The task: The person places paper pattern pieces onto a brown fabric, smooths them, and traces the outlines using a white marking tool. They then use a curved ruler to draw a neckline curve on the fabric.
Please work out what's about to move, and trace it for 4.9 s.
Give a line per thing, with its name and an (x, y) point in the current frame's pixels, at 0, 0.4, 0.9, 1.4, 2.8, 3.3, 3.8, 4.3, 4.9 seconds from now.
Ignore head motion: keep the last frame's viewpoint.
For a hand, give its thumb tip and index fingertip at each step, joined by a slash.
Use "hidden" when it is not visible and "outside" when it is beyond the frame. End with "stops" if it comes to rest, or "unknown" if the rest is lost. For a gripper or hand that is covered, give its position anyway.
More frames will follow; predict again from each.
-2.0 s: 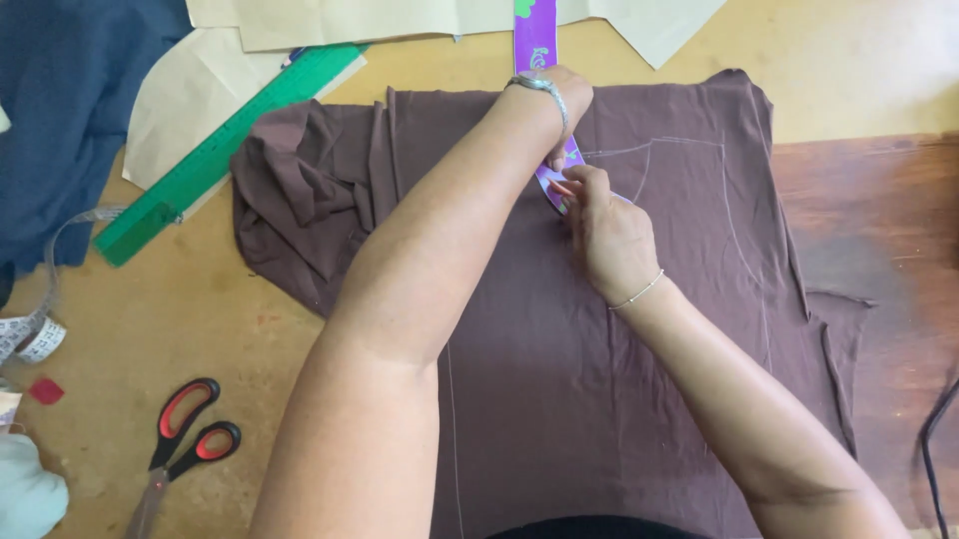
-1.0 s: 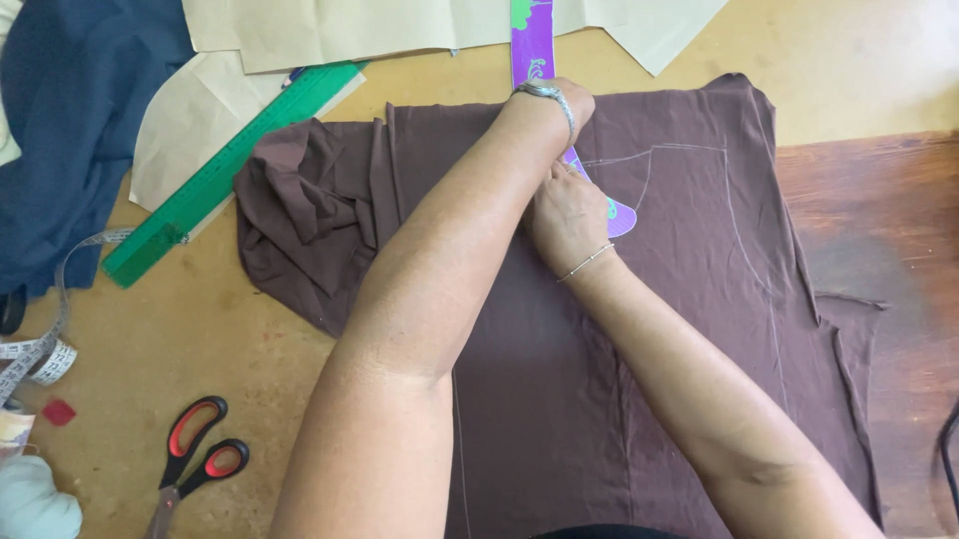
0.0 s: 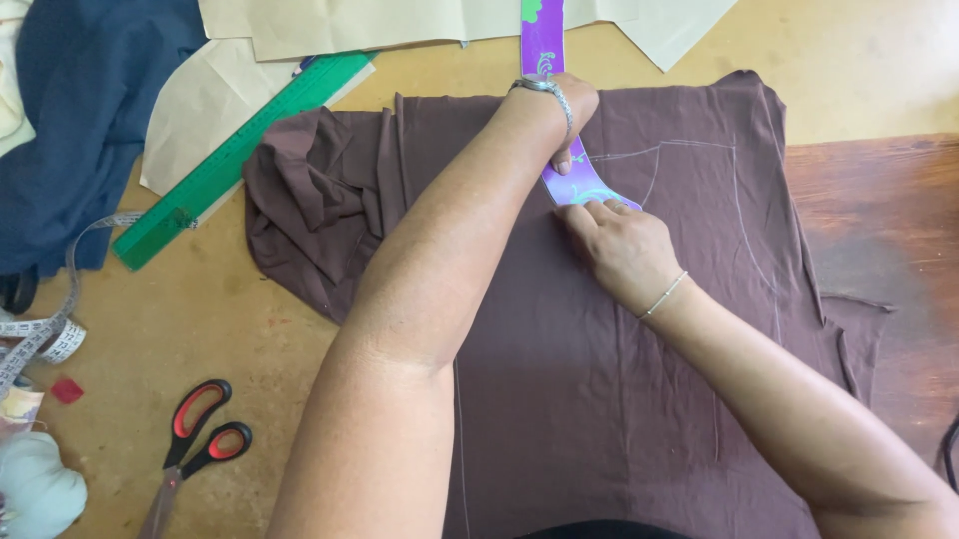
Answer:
curved ruler, purple on one side and light blue on the other: (542, 57) (540, 59) (538, 61) (541, 65) (608, 85) (643, 73) stops
pink tailor's chalk: (559, 211) (598, 238) (644, 226) (696, 284) (635, 343) (633, 341) (628, 339) (625, 341) (685, 176)
left hand: (556, 182)/(555, 139) (549, 182)/(549, 145) (554, 184)/(547, 139) (555, 183)/(574, 161) (590, 276)/(621, 174) (588, 249)/(634, 146) (584, 249)/(633, 149) (582, 252)/(638, 153) (582, 256)/(637, 156)
right hand: (586, 221)/(570, 215) (634, 233)/(607, 239) (677, 213)/(651, 216) (697, 293)/(700, 283) (641, 350)/(642, 345) (639, 349)/(639, 344) (632, 349)/(635, 343) (630, 348)/(633, 342) (683, 196)/(693, 170)

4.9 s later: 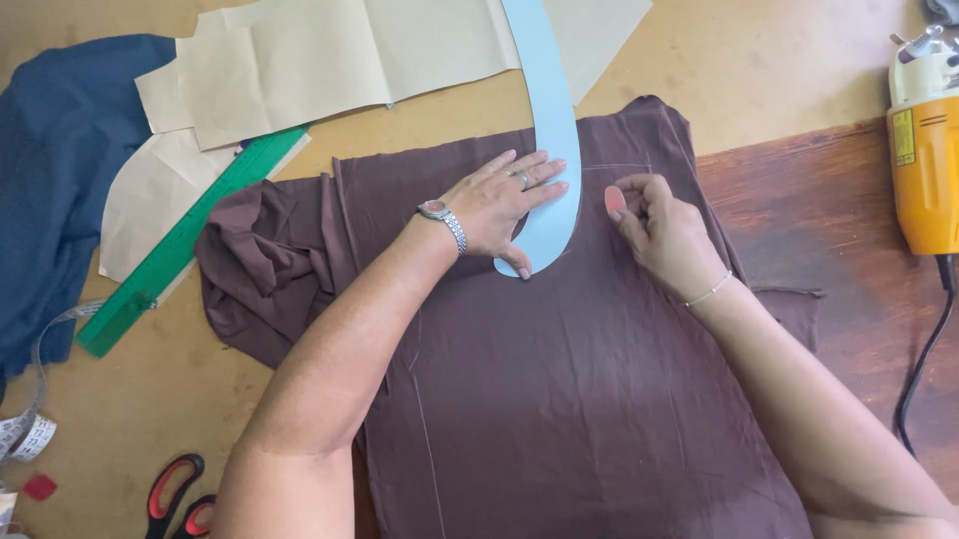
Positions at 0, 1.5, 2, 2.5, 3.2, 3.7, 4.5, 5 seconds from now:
curved ruler, purple on one side and light blue on the other: (551, 114) (550, 129) (505, 116) (481, 114) stops
pink tailor's chalk: (614, 199) (552, 264) (566, 418) (587, 276) (559, 253) (531, 262) (564, 257) (621, 230)
left hand: (531, 285)/(568, 186) (526, 281)/(565, 189) (433, 227)/(463, 186) (503, 258)/(496, 231) (610, 364)/(591, 290) (609, 365)/(590, 304) (588, 342)/(559, 274) (557, 288)/(518, 212)
right hand: (616, 217)/(620, 192) (560, 259)/(569, 255) (561, 420)/(561, 400) (595, 281)/(594, 276) (581, 244)/(568, 248) (554, 259)/(545, 260) (580, 254)/(579, 254) (602, 188)/(600, 188)

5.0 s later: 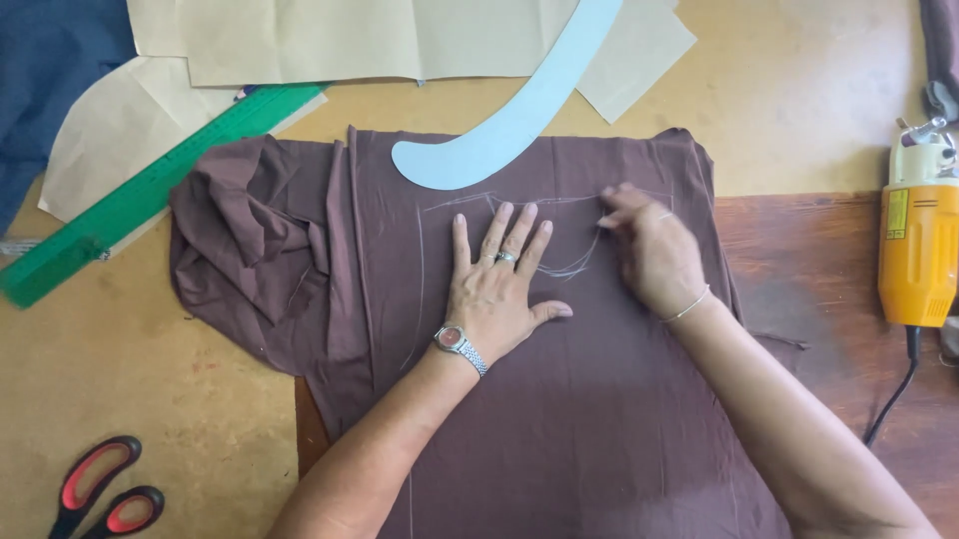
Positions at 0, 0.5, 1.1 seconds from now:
pink tailor's chalk: (642, 261) (702, 243) (761, 458)
left hand: (572, 310)/(541, 226) (470, 298)/(425, 229) (465, 514)/(413, 440)
right hand: (627, 216)/(626, 216) (696, 255)/(698, 251) (758, 458)/(752, 447)

